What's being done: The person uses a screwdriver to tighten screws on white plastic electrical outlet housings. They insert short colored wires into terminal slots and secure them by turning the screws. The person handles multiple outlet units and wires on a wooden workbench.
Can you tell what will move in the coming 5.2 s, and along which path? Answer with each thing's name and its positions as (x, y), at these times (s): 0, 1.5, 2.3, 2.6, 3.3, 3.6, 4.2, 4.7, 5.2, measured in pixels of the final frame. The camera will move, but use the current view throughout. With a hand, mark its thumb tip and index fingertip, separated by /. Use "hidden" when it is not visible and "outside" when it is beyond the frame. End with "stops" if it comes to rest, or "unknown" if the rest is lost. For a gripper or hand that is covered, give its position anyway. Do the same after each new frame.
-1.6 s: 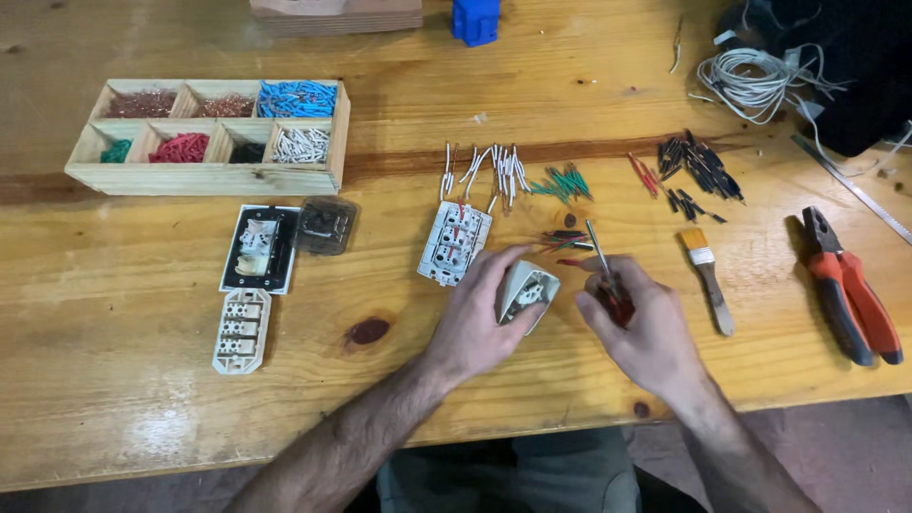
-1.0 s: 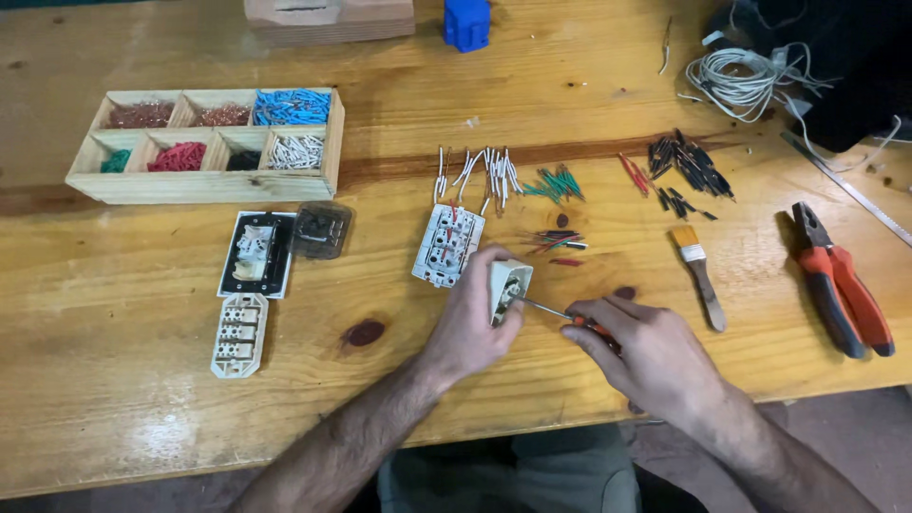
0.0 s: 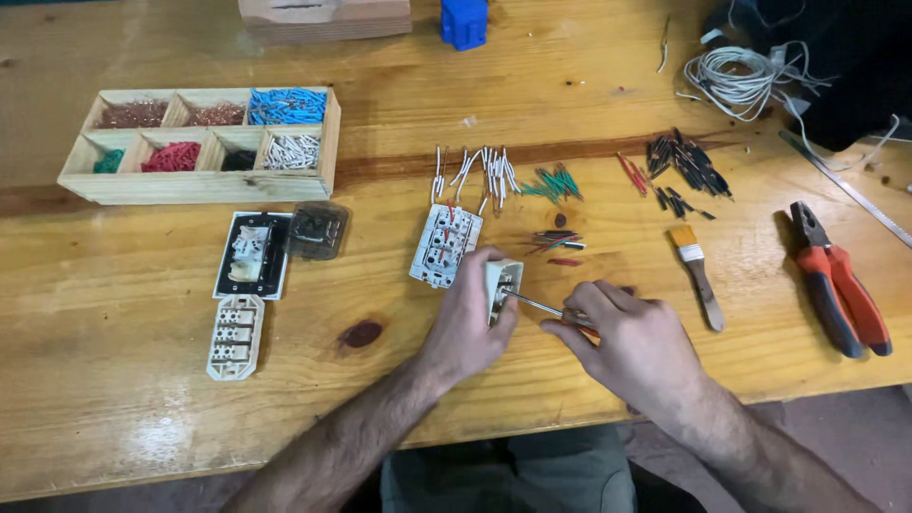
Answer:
red-handled screwdriver: (567, 316) (562, 253) (574, 229) (570, 243) (567, 247) (563, 253) (565, 260) (564, 275) (559, 266)
white rounded outlet housing: (503, 291) (504, 291) (528, 310) stops
short black wire piece: hidden (509, 262) (531, 250) (523, 264) (518, 267) (516, 271) stops
left hand: (509, 300)/(502, 250) (517, 304)/(509, 254) (539, 303)/(534, 260) (526, 280)/(510, 252) (506, 273)/(514, 270) (511, 271)/(515, 258) (504, 268)/(508, 267) (502, 274)/(504, 273) (505, 278)/(506, 271)
right hand: (553, 326)/(573, 313) (512, 268)/(513, 255) (531, 250)/(535, 242) (523, 266)/(527, 255) (521, 277)/(526, 265) stops

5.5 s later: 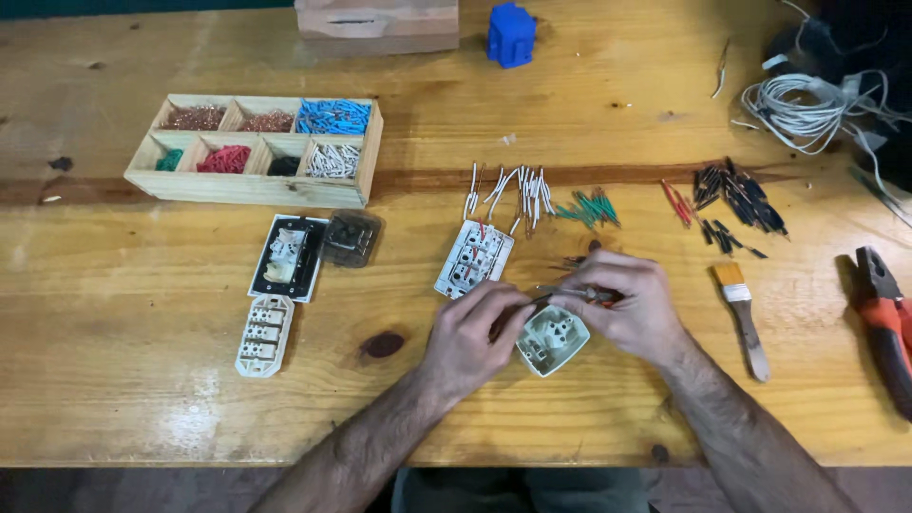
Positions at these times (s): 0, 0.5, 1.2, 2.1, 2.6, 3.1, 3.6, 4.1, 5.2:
red-handled screwdriver: (589, 295) (593, 299) (593, 309) (782, 226) (691, 248) (635, 288) (623, 293) (612, 324) (639, 319)
white rounded outlet housing: (550, 339) (550, 339) (550, 339) (553, 338) (551, 340) (552, 341) (547, 345) (528, 328) (497, 374)
left hand: (529, 305)/(528, 299) (528, 304)/(529, 303) (528, 307)/(529, 304) (537, 338)/(542, 331) (528, 356)/(563, 319) (552, 381)/(565, 306) (555, 400)/(559, 307) (494, 305)/(533, 313) (504, 331)/(486, 307)
right hand: (551, 295)/(558, 291) (553, 305)/(557, 297) (553, 310)/(551, 302) (767, 223)/(771, 253) (675, 243)/(689, 237) (617, 294)/(623, 272) (614, 304)/(615, 291) (596, 340)/(601, 323) (518, 408)/(495, 333)

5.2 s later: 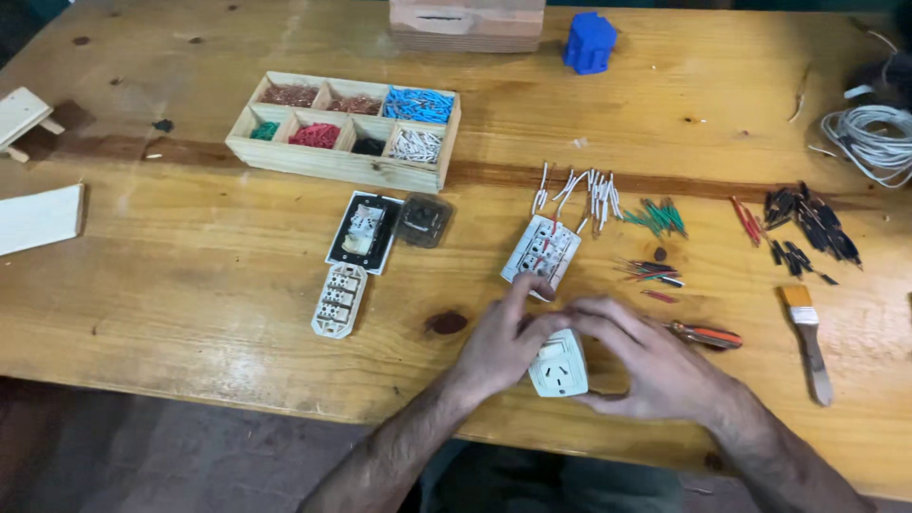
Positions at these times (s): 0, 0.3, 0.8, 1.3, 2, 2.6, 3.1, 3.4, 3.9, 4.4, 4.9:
red-handled screwdriver: (684, 331) (684, 331) (684, 331) (684, 331) (684, 331) (684, 331) (684, 331) (684, 331) (684, 328) (685, 325) (646, 339)
white rounded outlet housing: (557, 362) (511, 349) (452, 330) (420, 314) (405, 272) stops
white triple outlet plate with red wires: (542, 255) (542, 255) (542, 255) (542, 255) (542, 255) (542, 255) (564, 270) (571, 295) (566, 306) (563, 307) (562, 314)
left hand: (574, 321)/(553, 297) (495, 336)/(482, 308) (428, 331)/(439, 314) (393, 320)/(414, 311) (394, 335)/(397, 328) (446, 334)/(450, 329) (561, 308)/(553, 229) (583, 338)/(584, 245) (569, 344)/(576, 266) (568, 341)/(577, 269) (571, 348)/(576, 273)
right hand: (577, 396)/(565, 321) (518, 393)/(514, 306) (438, 381)/(436, 292) (406, 361)/(402, 277) (385, 313)/(404, 238) (540, 285)/(590, 220) (566, 301)/(599, 213) (576, 328)/(598, 241) (621, 347)/(631, 275) (686, 334)/(693, 323) (659, 341)/(654, 327)

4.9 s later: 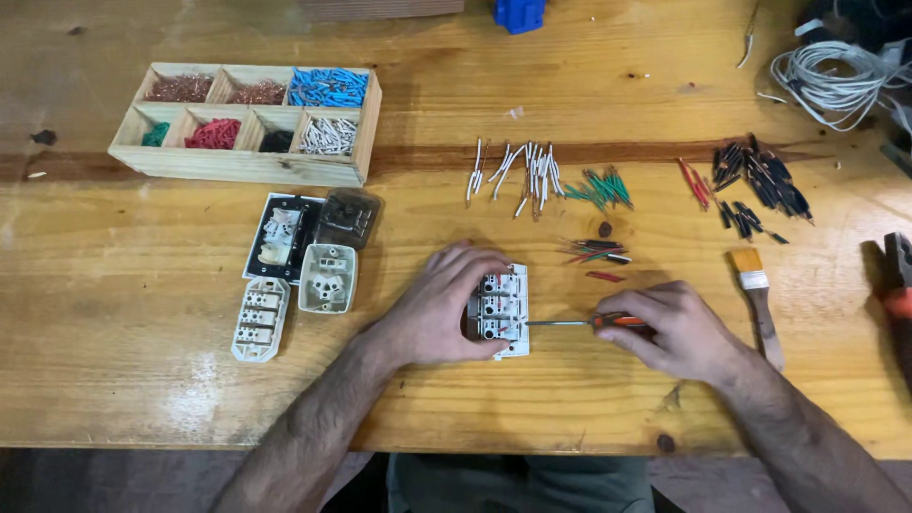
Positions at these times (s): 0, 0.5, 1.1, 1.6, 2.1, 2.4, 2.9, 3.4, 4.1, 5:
red-handled screwdriver: (594, 322) (586, 324) (586, 331) (587, 333) (588, 327) (586, 328) (592, 333) (576, 341) stops
right hand: (598, 332)/(593, 317) (586, 333)/(581, 325) (573, 341)/(583, 324) (574, 345)/(586, 329) (570, 345)/(586, 324) (571, 337)/(584, 325) (586, 335)/(583, 322) (571, 347)/(576, 336) (559, 356)/(572, 330) (557, 353)/(571, 332)

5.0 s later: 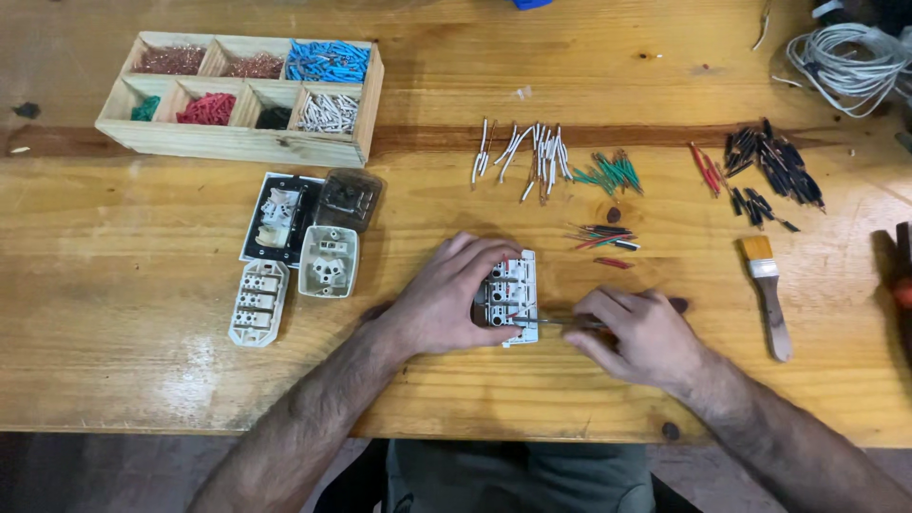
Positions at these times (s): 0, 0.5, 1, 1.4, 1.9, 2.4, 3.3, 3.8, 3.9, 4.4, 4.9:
right hand: (564, 339)/(579, 318) (569, 328)/(584, 322) (577, 333)/(582, 317) (588, 322)/(591, 311) (590, 318)/(592, 311) (589, 320)/(592, 316) (586, 318)/(600, 322) (581, 324)/(597, 312) stops

